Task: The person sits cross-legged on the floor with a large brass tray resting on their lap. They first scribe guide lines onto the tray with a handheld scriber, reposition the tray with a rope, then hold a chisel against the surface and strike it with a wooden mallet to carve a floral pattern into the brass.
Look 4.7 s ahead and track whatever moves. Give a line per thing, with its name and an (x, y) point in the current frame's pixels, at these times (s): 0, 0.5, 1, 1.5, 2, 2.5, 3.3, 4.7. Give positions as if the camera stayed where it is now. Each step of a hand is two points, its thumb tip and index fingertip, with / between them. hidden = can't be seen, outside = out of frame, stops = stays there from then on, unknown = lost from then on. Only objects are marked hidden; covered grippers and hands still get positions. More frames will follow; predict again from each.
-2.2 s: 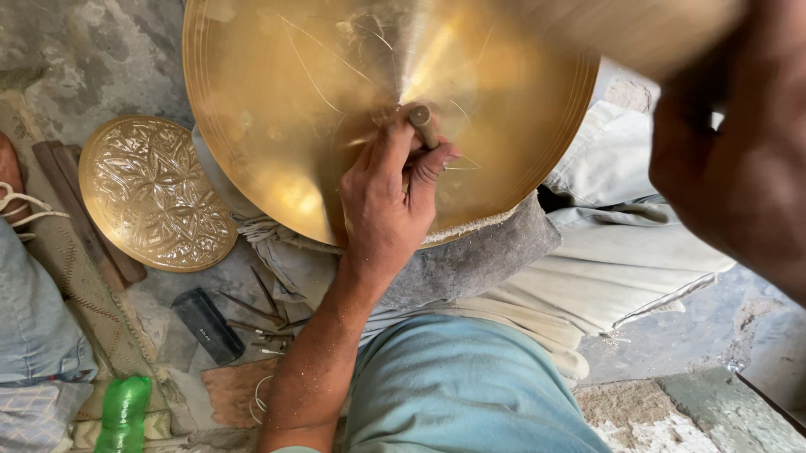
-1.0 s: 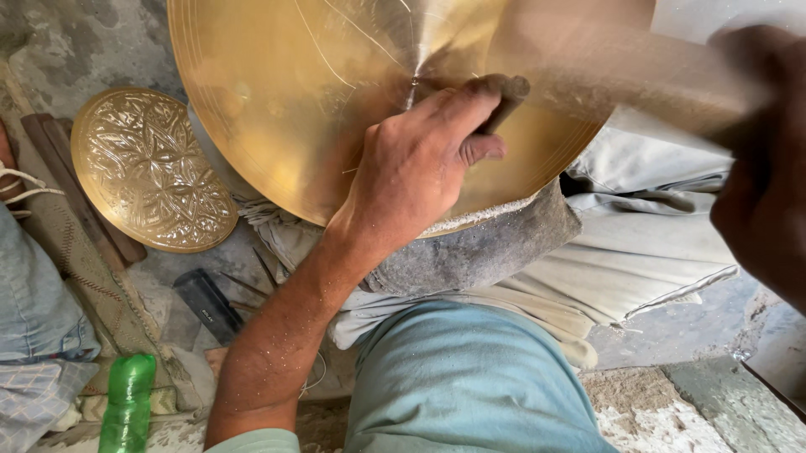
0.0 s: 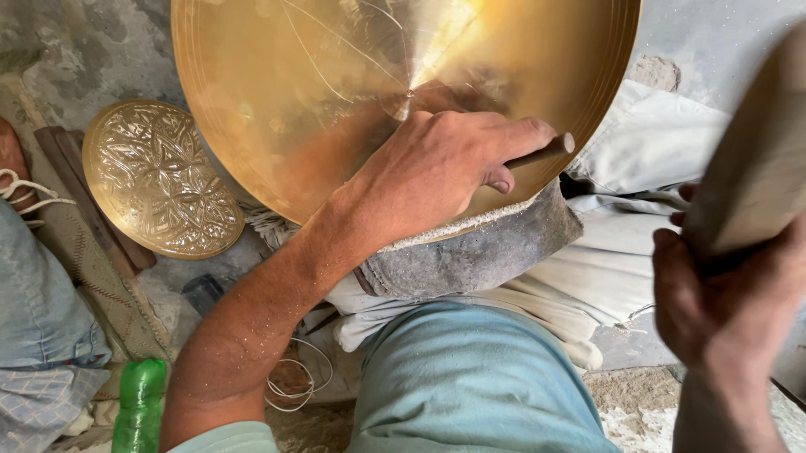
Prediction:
small metal chisel: (531, 154) (413, 111) (431, 122) (462, 131) (491, 128) (507, 130) (498, 125) (385, 140)
wooden mallet stick: (743, 189) (766, 177) (731, 53) (680, 70) (695, 106) (721, 141) (655, 184) (702, 154)
left hand: (503, 169)/(541, 136) (454, 147)/(442, 99) (458, 144)/(428, 107) (479, 146)/(460, 105) (488, 151)/(494, 106) (481, 151)/(509, 109) (475, 155)/(500, 110) (402, 142)/(398, 115)
right hand: (673, 229)/(719, 185) (671, 235)/(730, 198) (720, 95)/outside (748, 74)/outside (735, 133)/(770, 43) (712, 173)/(780, 82) (687, 209)/(716, 133) (679, 200)/(716, 135)

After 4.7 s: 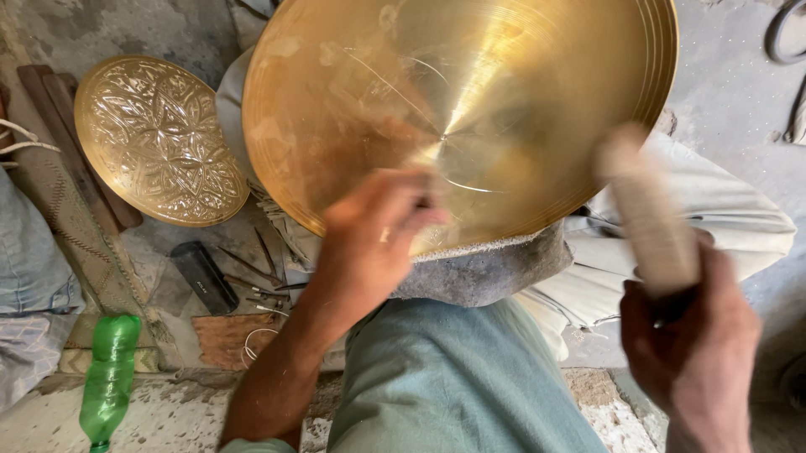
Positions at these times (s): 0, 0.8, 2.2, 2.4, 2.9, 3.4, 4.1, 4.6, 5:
small metal chisel: (422, 204) (413, 197) (398, 208) (394, 201) (378, 205) (363, 221) (361, 230) (392, 211) (396, 220)
wooden mallet stick: (665, 252) (646, 204) (557, 203) (558, 181) (542, 181) (468, 206) (412, 240) (627, 226) (525, 216)
left hand: (434, 205)/(437, 188) (425, 210)/(409, 181) (416, 213)/(391, 187) (412, 215)/(387, 183) (398, 216)/(372, 196) (388, 227)/(365, 221) (382, 229)/(358, 226) (411, 224)/(387, 192) (414, 224)/(393, 200)
right hand: (641, 281)/(678, 241) (657, 246)/(686, 200) (632, 213)/(618, 164) (613, 220)/(642, 159) (609, 220)/(582, 156) (566, 233)/(514, 184) (515, 273)/(457, 212) (604, 262)/(604, 196) (606, 246)/(579, 180)

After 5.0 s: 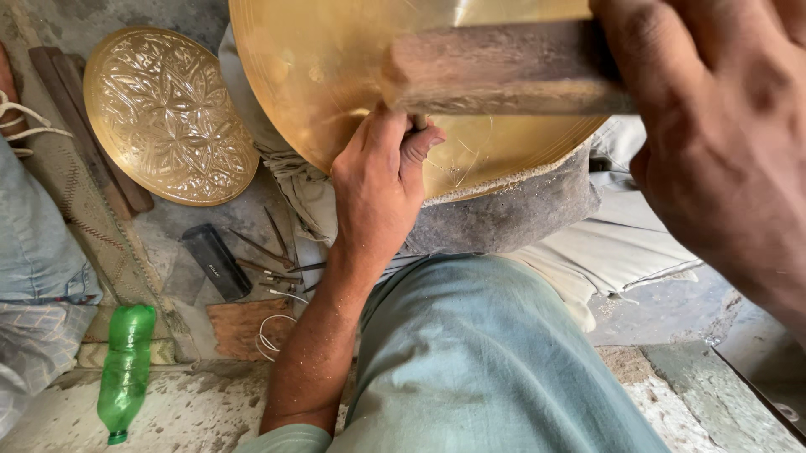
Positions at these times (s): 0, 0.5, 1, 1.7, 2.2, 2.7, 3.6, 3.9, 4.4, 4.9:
small metal chisel: (418, 122) (393, 115) (388, 124) (385, 125) (387, 128) (389, 128) hidden hidden hidden (217, 197)
wooden mallet stick: (573, 69) (521, 31) (478, 22) (458, 18) (452, 22) (444, 18) (461, 42) (448, 50) (483, 79) (771, 157)
left hand: (439, 126)/(414, 97) (421, 120)/(398, 116) (414, 123)/(390, 129) (413, 124)/(385, 132) (413, 124)/(386, 126) (415, 125)/(384, 126) (422, 148)/(399, 144) (423, 144)/(397, 140) (408, 151)/(386, 145) (258, 183)/(225, 185)
right hand: (672, 94)/outside (619, 60)/outside (576, 22)/outside (539, 11)/outside (529, 10)/outside (526, 16)/outside (544, 34)/outside (505, 27)/outside (545, 55)/outside (706, 194)/(764, 147)

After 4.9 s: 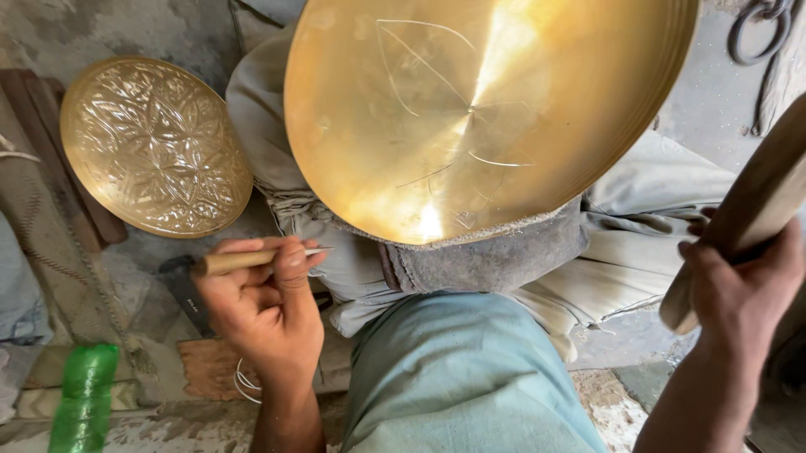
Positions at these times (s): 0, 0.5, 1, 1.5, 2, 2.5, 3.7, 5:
small metal chisel: (252, 259) (469, 160) (528, 143) (522, 160) (525, 156) (520, 154) (553, 162) (495, 165)
wooden mallet stick: (746, 220) (745, 253) (791, 172) (801, 127) (770, 123) (760, 122) (722, 155) (746, 217)
left hand: (294, 244)/(259, 246) (496, 180)/(471, 150) (553, 164)/(529, 138) (546, 171)/(519, 158) (553, 173)/(519, 158) (546, 174)/(517, 158) (551, 189)/(558, 147) (524, 183)/(504, 164)
right hand: (692, 248)/(739, 211) (696, 273)/(747, 250) (772, 199)/outside (770, 134)/outside (793, 137)/outside (784, 148)/outside (733, 186)/(750, 138) (691, 243)/(746, 201)

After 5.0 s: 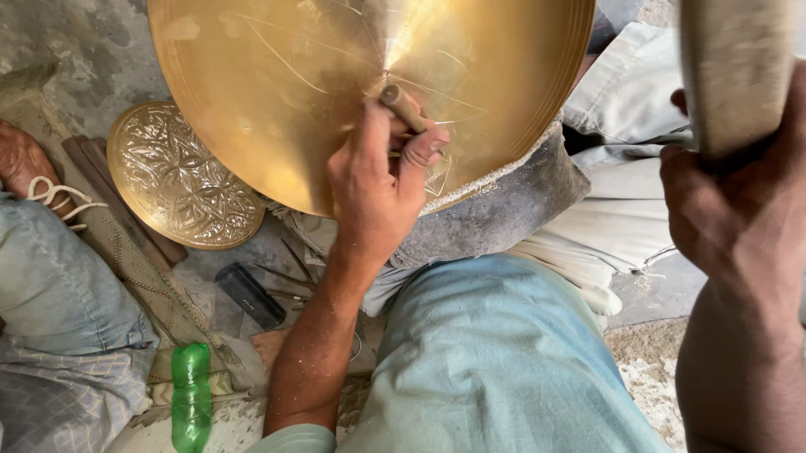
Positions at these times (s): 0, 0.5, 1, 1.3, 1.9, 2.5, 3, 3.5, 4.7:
small metal chisel: (409, 115) (422, 121) (441, 113) (455, 101) (476, 105) (468, 102) (459, 101) (461, 109) (369, 103)
wooden mallet stick: (737, 101) (583, 30) (609, 41) (642, 20) (649, 80) (668, 74) (644, 109) (625, 125) (696, 11)
left hand: (442, 126)/(421, 110) (447, 130)/(422, 117) (460, 126)/(434, 92) (470, 131)/(452, 86) (460, 132)/(469, 92) (452, 131)/(459, 92) (448, 130)/(455, 91) (442, 138)/(451, 101) (397, 128)/(358, 98)
right hand: (676, 149)/(730, 79) (636, 51)/outside (694, 44)/outside (689, 52)/outside (680, 100)/(685, 37) (663, 123)/(660, 80) (675, 119)/(677, 75) (668, 142)/(662, 79) (671, 81)/outside

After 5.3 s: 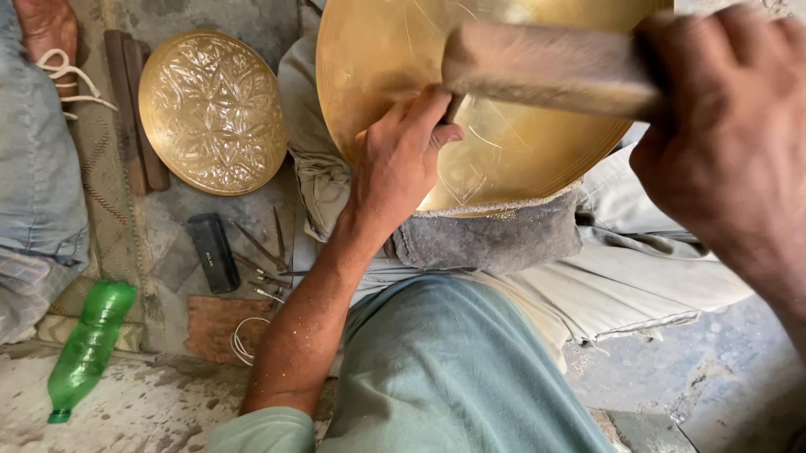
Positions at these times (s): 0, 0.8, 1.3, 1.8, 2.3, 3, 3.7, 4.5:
small metal chisel: (451, 109) (427, 112) (417, 137) (405, 136) (405, 151) (428, 132) (422, 140) (430, 145)
wooden mallet stick: (617, 78) (610, 38) (521, 71) (485, 68) (476, 96) (565, 77) (510, 75) (509, 54)
left hand: (459, 127)/(447, 92) (448, 128)/(424, 115) (437, 135)/(417, 134) (436, 144)/(414, 144) (436, 151)/(414, 154) (451, 148)/(426, 136) (452, 155)/(423, 145) (458, 158)/(427, 151)
right hand: (683, 99)/(659, 43) (615, 71)/(576, 15) (574, 74)/(521, 25) (554, 92)/(510, 47) (561, 110)/(528, 73) (584, 84)/(542, 48) (578, 81)/(523, 38) (542, 76)/(506, 29)

